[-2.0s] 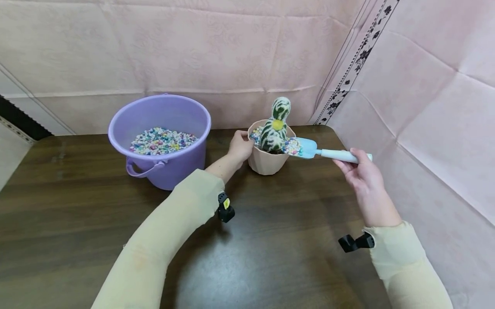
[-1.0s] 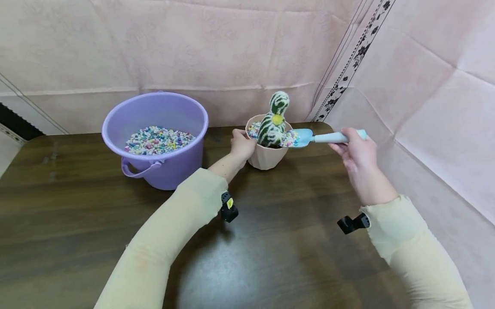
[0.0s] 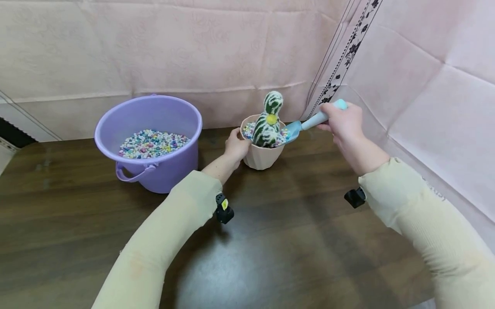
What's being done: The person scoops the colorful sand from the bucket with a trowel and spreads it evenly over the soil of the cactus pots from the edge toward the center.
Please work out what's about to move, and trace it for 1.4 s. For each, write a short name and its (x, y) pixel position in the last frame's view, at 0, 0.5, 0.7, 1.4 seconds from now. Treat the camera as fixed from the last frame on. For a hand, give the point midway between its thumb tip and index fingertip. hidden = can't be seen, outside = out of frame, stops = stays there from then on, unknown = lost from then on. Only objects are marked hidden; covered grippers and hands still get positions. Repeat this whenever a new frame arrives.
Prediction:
light blue trowel: (304, 125) (307, 125) (307, 125) (311, 118)
right hand: (322, 108) (324, 105) (324, 105) (331, 98)

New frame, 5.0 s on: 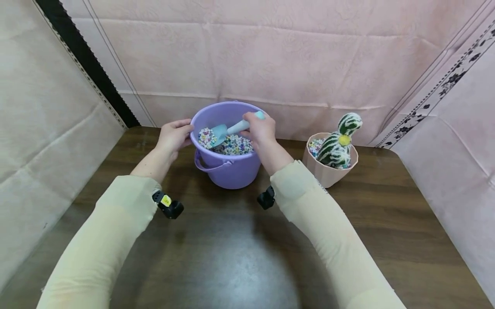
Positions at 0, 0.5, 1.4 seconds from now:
light blue trowel: (230, 130) (231, 127) (270, 110)
left hand: (191, 124) (191, 124) (185, 106)
right hand: (244, 114) (250, 112) (299, 102)

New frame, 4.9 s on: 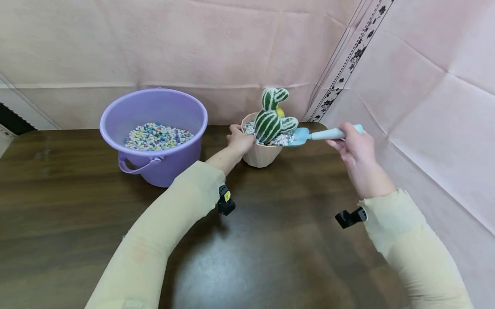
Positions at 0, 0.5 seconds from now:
light blue trowel: (312, 136) (301, 128)
right hand: (340, 127) (322, 110)

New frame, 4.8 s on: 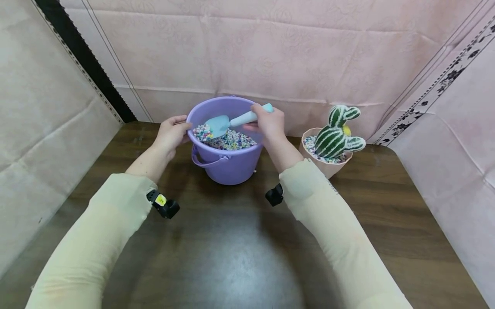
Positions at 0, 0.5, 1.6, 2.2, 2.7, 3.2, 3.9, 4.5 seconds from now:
light blue trowel: (232, 123) (250, 118) (349, 127) (376, 145) (380, 155) (377, 162) (375, 165) (375, 153)
left hand: (189, 120) (188, 120) (254, 92) (303, 119) (302, 134) (300, 138) (300, 149) (302, 151)
right hand: (251, 109) (276, 108) (386, 124) (416, 145) (423, 155) (418, 162) (412, 158) (402, 138)

